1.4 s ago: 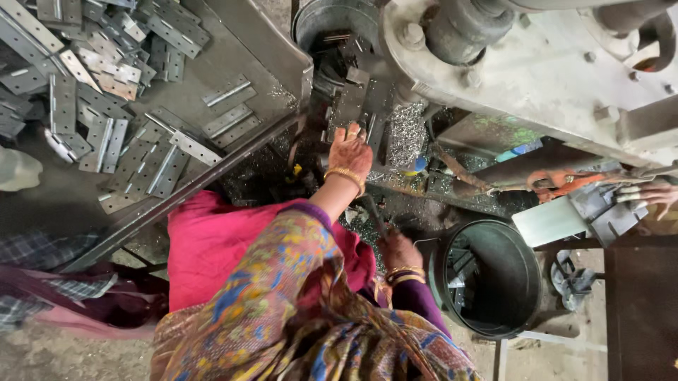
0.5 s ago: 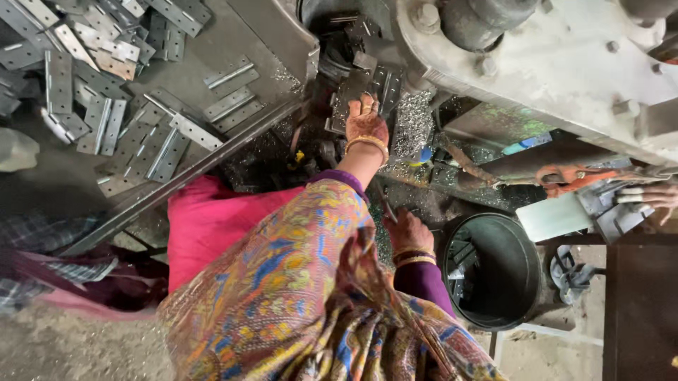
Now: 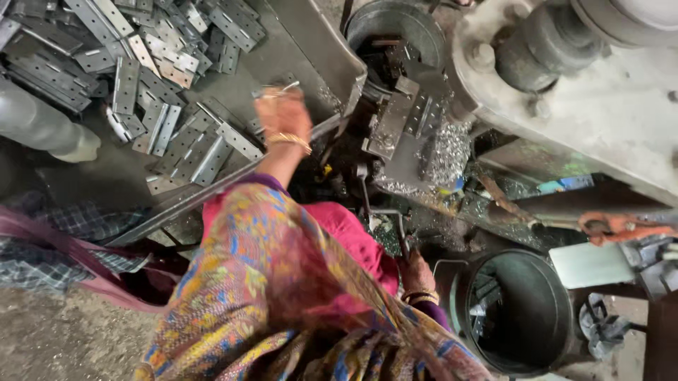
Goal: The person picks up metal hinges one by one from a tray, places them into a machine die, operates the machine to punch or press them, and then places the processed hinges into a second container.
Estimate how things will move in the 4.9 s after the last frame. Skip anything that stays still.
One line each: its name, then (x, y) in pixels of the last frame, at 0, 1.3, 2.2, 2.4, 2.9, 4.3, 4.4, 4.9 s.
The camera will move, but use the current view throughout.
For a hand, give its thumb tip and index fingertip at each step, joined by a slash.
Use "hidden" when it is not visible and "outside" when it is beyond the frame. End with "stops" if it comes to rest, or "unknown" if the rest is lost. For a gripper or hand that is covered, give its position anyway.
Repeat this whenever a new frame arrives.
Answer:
bent metal crank handle: (398, 219) (414, 225) (395, 225) (397, 226) (403, 213) (396, 230) (400, 230) (401, 220)
steel hinge: (278, 92) (411, 145) (414, 126) (413, 125) (426, 106) (416, 142) (422, 151) (418, 130)
left hand: (301, 107)/(298, 100) (402, 172)/(397, 167) (406, 151)/(404, 138) (400, 155)/(399, 147) (408, 135)/(409, 118) (403, 169)/(400, 161) (401, 170)/(398, 163) (402, 157)/(400, 148)
right hand: (402, 255)/(415, 251) (410, 245)/(425, 242) (401, 252)/(409, 246) (399, 255)/(408, 249) (404, 251)/(416, 245) (395, 257)/(404, 256) (399, 260)/(408, 260) (401, 251)/(411, 251)

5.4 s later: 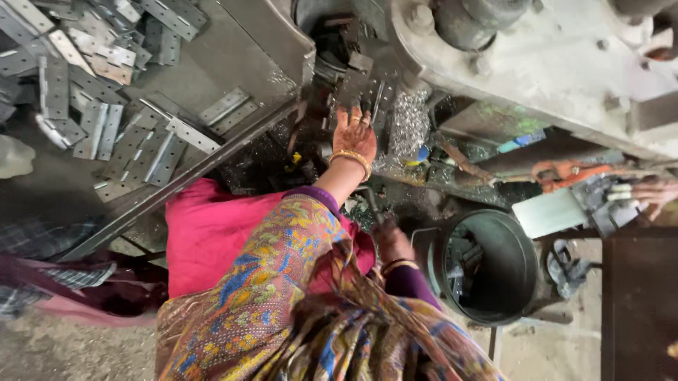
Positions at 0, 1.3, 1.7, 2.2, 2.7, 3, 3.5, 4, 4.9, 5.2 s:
bent metal crank handle: (372, 201) (381, 209) (377, 198) (386, 208) (386, 201) (376, 211) (380, 206) (370, 212) (380, 206) (383, 209)
steel hinge: (376, 102) (389, 93) (389, 93) (389, 93) (389, 93) (389, 93) hidden hidden hidden hidden
steel hinge: (227, 111) (254, 108) (358, 120) (377, 132) (382, 117) (377, 122) (382, 106) (384, 102) (375, 140) (374, 126)
left hand: (364, 132)/(363, 117) (253, 115)/(246, 100) (347, 115)/(347, 113) (370, 155)/(364, 150) (370, 148)/(365, 137) (370, 142)/(367, 135) (370, 139)/(369, 126) (378, 126)/(377, 114) (370, 161)/(370, 149) (367, 153)/(362, 148)
right hand: (372, 234)/(383, 234) (379, 238)/(390, 236) (379, 232)/(390, 232) (390, 227)/(403, 220) (387, 224)/(396, 223) (383, 236)/(394, 235) (382, 240)/(393, 239) (380, 240)/(388, 239) (381, 230)/(395, 226) (382, 233)/(391, 231)

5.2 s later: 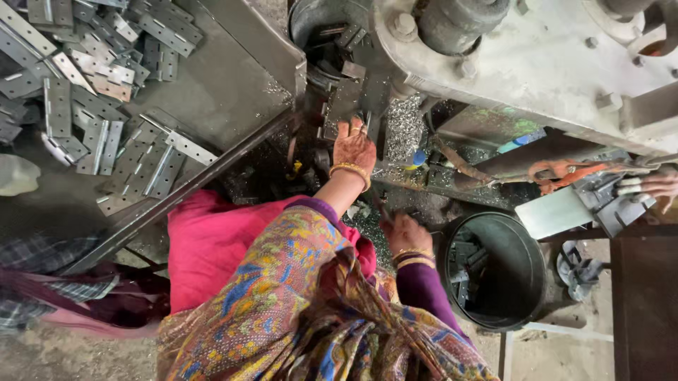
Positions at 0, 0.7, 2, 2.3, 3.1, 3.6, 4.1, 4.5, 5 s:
bent metal crank handle: (380, 206) (368, 210) (378, 205) (374, 209) (374, 201) (376, 202) (374, 197) (392, 179) (392, 195)
steel hinge: (367, 124) (363, 124) (375, 103) (374, 106) (381, 93) stops
steel hinge: (100, 146) (100, 146) (100, 146) (100, 146) (100, 146) (100, 146) (147, 147) (350, 155) (381, 129)
steel hinge: (57, 107) (57, 107) (57, 107) (57, 107) (57, 107) (58, 112) (145, 109) stops
left hand: (362, 151)/(357, 146) (360, 144)/(359, 133) (364, 138)/(363, 128) (366, 134)/(365, 122) (172, 161)/(123, 155) (128, 126)/(59, 111) (181, 135)/(183, 136) (347, 161)/(344, 144) (371, 155)/(367, 148)
right hand: (380, 230)/(390, 228) (371, 230)/(381, 226) (380, 238)/(389, 234) (379, 234)/(385, 232) (375, 241)/(384, 237) (383, 242)/(391, 239) (385, 233)/(402, 224) (367, 203)/(387, 178) (397, 217)/(411, 208)

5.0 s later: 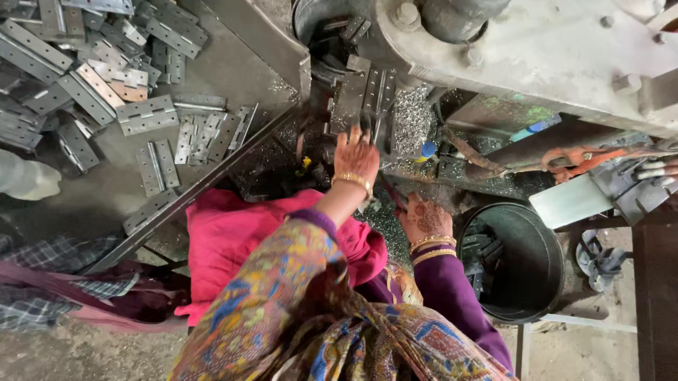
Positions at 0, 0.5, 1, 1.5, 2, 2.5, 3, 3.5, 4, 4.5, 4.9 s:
bent metal crank handle: (393, 194) (384, 196) (373, 208) (379, 209) (387, 203) (388, 200) (384, 211) (385, 204) (379, 208) stops
steel hinge: (372, 129) (368, 108) (364, 104) (375, 98) (374, 134) (373, 140) (364, 131) (368, 120) (364, 122) (367, 108) (373, 97)
left hand: (370, 154)/(366, 148) (366, 140)/(363, 131) (366, 129)/(364, 118) (369, 118)/(370, 104) (385, 159)/(394, 147) (364, 162)/(361, 155) (362, 153)/(358, 147) (368, 143)/(365, 132) (363, 148)/(363, 135) (367, 136)/(363, 126) (373, 128)/(370, 115)
right hand: (399, 216)/(413, 205) (390, 233)/(400, 233) (381, 235)/(392, 235) (378, 237)/(388, 236) (387, 222)/(402, 217) (395, 217)/(409, 213) (386, 230)/(398, 227) (389, 238)/(400, 237) (383, 239)/(394, 238) (382, 242)/(391, 239) (388, 243)/(393, 236)

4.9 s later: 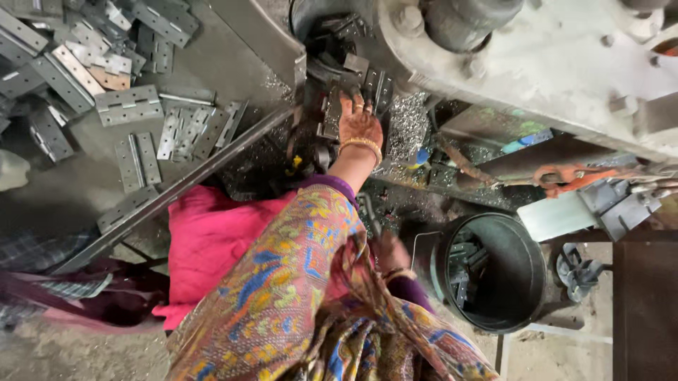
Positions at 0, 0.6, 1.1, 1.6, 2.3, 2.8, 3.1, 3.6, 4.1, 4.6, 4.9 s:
steel hinge: (232, 124) (240, 117) (359, 116) (363, 115) (370, 107) (377, 89) (373, 98) (366, 107) (359, 115) (369, 115) (365, 104)
left hand: (370, 124)/(367, 111) (238, 117)/(233, 116) (351, 115)/(355, 105) (364, 147)/(359, 141) (362, 137)/(360, 128) (372, 116)/(370, 106) (361, 138)/(362, 123) (374, 147)/(369, 144) (359, 142)/(356, 136) (365, 132)/(362, 121) (366, 129)/(362, 118)
right hand: (377, 240)/(383, 234) (375, 233)/(384, 227) (371, 226)/(382, 213) (373, 233)/(382, 231) (382, 238)/(393, 235) (377, 230)/(389, 228) (378, 226)/(389, 223) (372, 225)/(384, 216) (365, 233)/(375, 230) (369, 235)/(379, 232) (371, 233)/(381, 231)

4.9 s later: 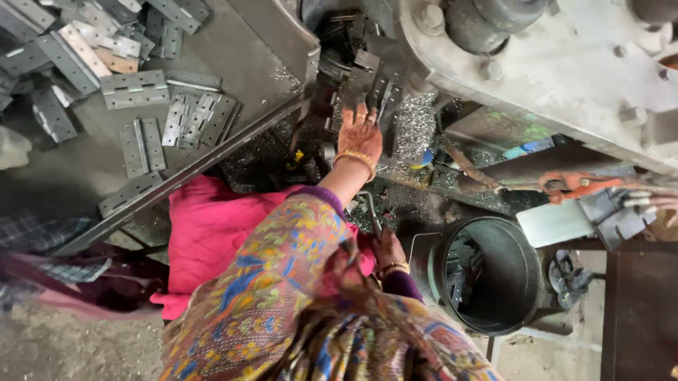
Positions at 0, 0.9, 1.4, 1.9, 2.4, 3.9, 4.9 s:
bent metal crank handle: (372, 206) (379, 202) (383, 201) (393, 199) (387, 204) stops
steel hinge: (383, 102) (400, 89) (400, 89) (400, 89) (400, 89) hidden hidden
steel hinge: (213, 120) (224, 111) (260, 99) (386, 127) (389, 116) (383, 162) (387, 118)
left hand: (379, 127)/(375, 116) (230, 116)/(226, 111) (252, 106)/(252, 100) (381, 153)/(376, 149) (381, 139)/(377, 132) (365, 174)/(371, 163) (377, 149)/(377, 132)
right hand: (376, 233)/(385, 231) (376, 231)/(384, 228) (383, 232)/(394, 223) (397, 219)/(412, 210) (391, 235)/(401, 232) (386, 225)/(404, 214) (383, 230)/(394, 227)

